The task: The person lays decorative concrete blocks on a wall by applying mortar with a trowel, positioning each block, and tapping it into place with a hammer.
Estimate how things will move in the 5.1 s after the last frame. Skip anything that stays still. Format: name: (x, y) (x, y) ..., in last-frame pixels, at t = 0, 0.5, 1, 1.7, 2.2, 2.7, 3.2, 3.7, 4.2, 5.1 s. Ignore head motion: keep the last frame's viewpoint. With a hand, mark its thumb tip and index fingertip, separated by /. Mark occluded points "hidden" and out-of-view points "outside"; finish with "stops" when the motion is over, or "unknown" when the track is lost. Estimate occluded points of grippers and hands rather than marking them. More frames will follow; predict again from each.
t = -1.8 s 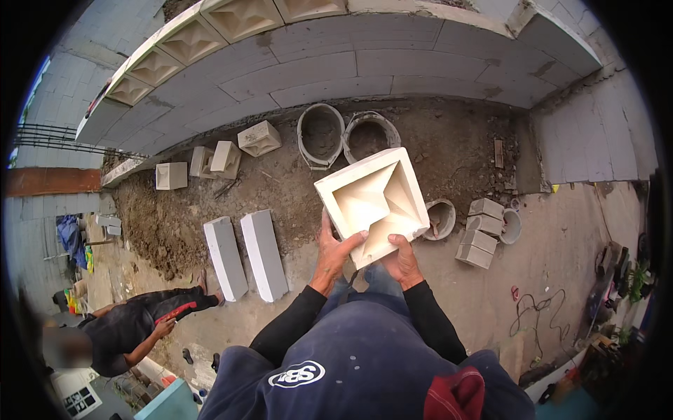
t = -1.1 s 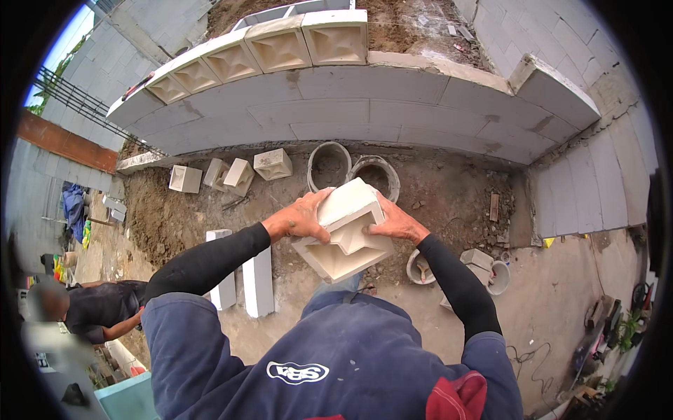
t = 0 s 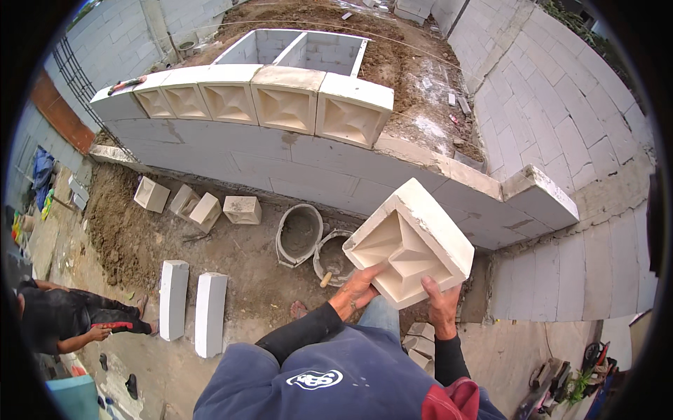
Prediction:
cream decorative concrete block: (408, 244) (487, 190) (577, 104) (442, 112) (457, 106) (561, 133) (341, 301) (289, 370) (292, 371) (279, 358)
wooden-handled trowel: (327, 278) (327, 278) (327, 278) (327, 278) (327, 278) (327, 278) (327, 278) (330, 276) (342, 267) (367, 232)
left hand: (387, 261)/(390, 253) (468, 213)/(466, 196) (502, 193)/(486, 184) (398, 199)/(379, 201) (389, 218)/(375, 222) (436, 225)/(436, 219) (332, 331)/(331, 315) (288, 382)/(285, 383) (291, 381)/(293, 383) (285, 379)/(277, 374)
right hand: (431, 280)/(466, 247) (520, 201)/(523, 146) (590, 97)/(584, 56) (459, 117)/(446, 77) (477, 109)/(462, 67) (572, 185)/(585, 104) (359, 293)/(358, 266) (320, 281)/(331, 285) (339, 276)/(347, 274) (371, 255)/(364, 257)

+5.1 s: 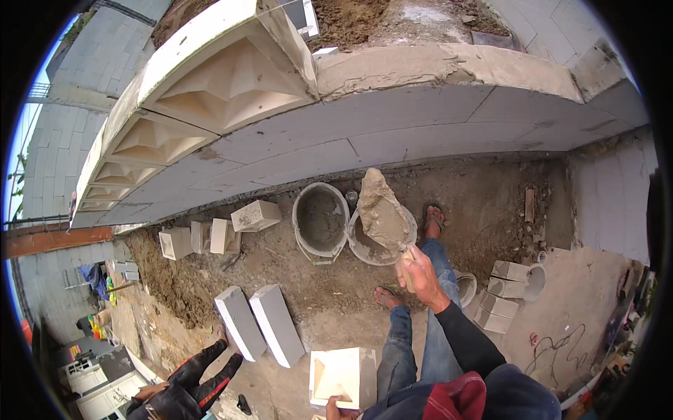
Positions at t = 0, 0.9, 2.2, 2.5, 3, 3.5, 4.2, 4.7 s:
cream decorative concrete block: (342, 379) (327, 357) (330, 349) (330, 331) (332, 316) (331, 346) stops
wooden-handled trowel: (389, 226) (323, 142) (320, 151) (318, 106) (334, 119) (365, 113) (330, 132) (333, 142)
left hand: (350, 402)/(343, 395) (324, 381)/(344, 377) (328, 370)/(339, 367) (335, 342)/(348, 341) (335, 331)/(349, 335) (327, 366)/(344, 369) (320, 368)/(343, 363) (328, 366)/(345, 363)
right hand: (406, 258)/(398, 258) (353, 167)/(357, 162) (360, 177)/(368, 151) (345, 130)/(357, 106) (366, 143)/(357, 150) (392, 123)/(377, 134) (368, 145)/(361, 134) (368, 172)/(378, 149)

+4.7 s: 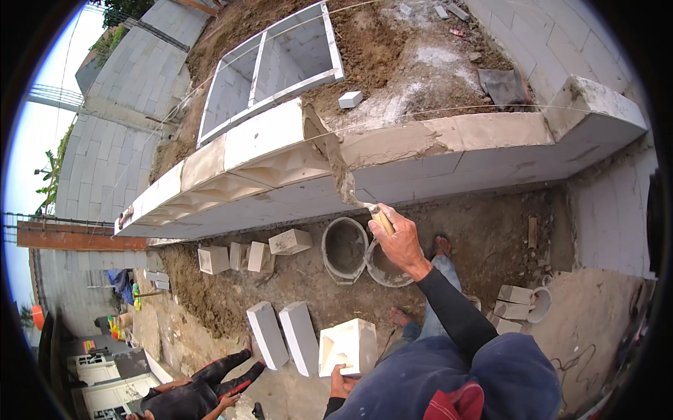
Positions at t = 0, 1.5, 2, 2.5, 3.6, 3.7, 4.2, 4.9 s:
cream decorative concrete block: (347, 348) (346, 350) (345, 353) (348, 354) (362, 362) (363, 356) (368, 330) hidden
wooden-handled trowel: (351, 197) (352, 182) (349, 206) (360, 209) (420, 265) (412, 273) hidden hidden
left hand: (343, 364)/(357, 364) (343, 367)/(353, 368) (341, 369)/(354, 369) (351, 376)/(348, 368) (361, 380)/(368, 377) (362, 374)/(368, 371) (358, 350)/(367, 332) (452, 207)/(451, 187)
right hand: (371, 220)/(380, 203) (364, 204)/(357, 202) (371, 226)/(372, 216) (376, 229)/(371, 223) (412, 274)/(424, 272) (403, 282)/(416, 277) (366, 342)/(378, 298) unknown

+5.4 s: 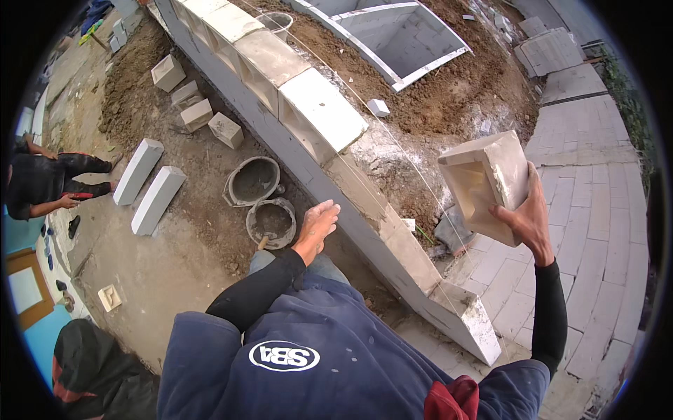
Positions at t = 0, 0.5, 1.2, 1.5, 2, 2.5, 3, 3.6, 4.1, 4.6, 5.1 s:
cream decorative concrete block: (486, 187) (381, 179) (368, 178) (368, 178) (369, 182) (368, 182) (366, 183) (366, 181) (365, 181) (373, 178) (372, 182)
left hand: (337, 206)/(330, 203) (344, 192)/(346, 195) (351, 189)/(341, 185) (350, 188)/(341, 187) (350, 188)/(341, 186) (348, 186)/(343, 191) (348, 187)/(339, 187) (347, 186)/(340, 184) (347, 187)/(338, 186) (345, 187)/(337, 186) (337, 189)/(335, 184)
right hand: (497, 209)/(528, 162) (396, 199)/(421, 148) (378, 199)/(406, 149) (376, 197)/(406, 149) (389, 173)/(402, 149) (385, 172)/(398, 151) (388, 175)/(401, 150) (386, 174)/(398, 151) (385, 174)/(397, 151) (426, 152)/(436, 132) (344, 260)/(346, 256)

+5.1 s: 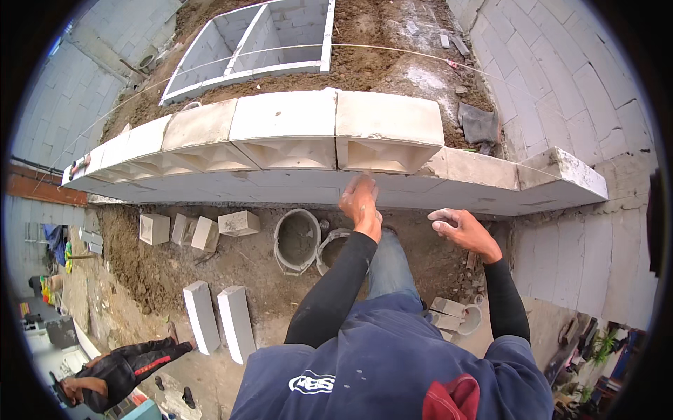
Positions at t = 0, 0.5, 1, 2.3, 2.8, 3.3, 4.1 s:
red-handled hammer: (80, 165) (80, 165) (80, 165) (80, 165) (86, 164) (73, 176) (218, 294)
left hand: (366, 176)/(360, 175) (275, 142)/(281, 127) (260, 144)/(254, 123) (114, 236)/(115, 237) (97, 147)/(99, 151) (80, 168)/(81, 170) (207, 281)/(209, 279)
right hand: (431, 227)/(429, 222) (370, 278)/(370, 271) (409, 324)/(409, 325) (398, 307)/(401, 307) (321, 375)/(331, 376) (306, 370)/(317, 372) (255, 300)/(269, 298)

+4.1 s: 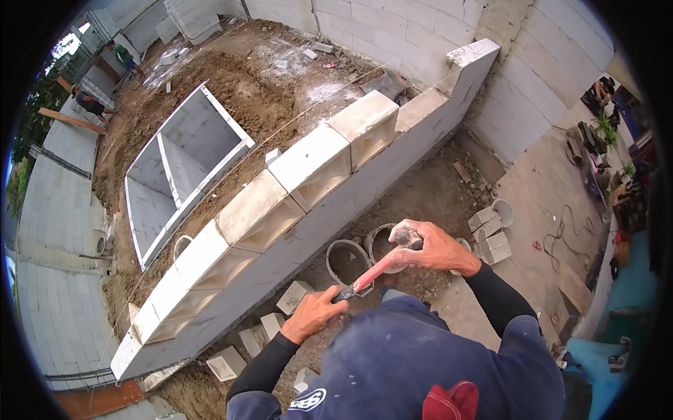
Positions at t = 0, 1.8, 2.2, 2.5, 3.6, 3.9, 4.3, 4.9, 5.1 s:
red-handled hammer: (376, 271) (443, 92) (446, 89) (473, 102) (439, 140) (491, 132) (432, 107) (420, 98) (428, 87)
left hand: (340, 310)/(343, 304) (343, 157)/(340, 113) (340, 157)/(339, 112) (339, 159)/(339, 112) (341, 159)/(341, 113) (333, 124)/(309, 118) (335, 129)/(325, 130) stops
right hand: (399, 251)/(401, 250) (459, 90)/(464, 95) (456, 88)/(461, 93) (494, 122)/(494, 129) (458, 147)/(459, 154) (521, 155)/(517, 159) (470, 115)/(474, 118) (452, 93)/(458, 96) (458, 83)/(465, 89)

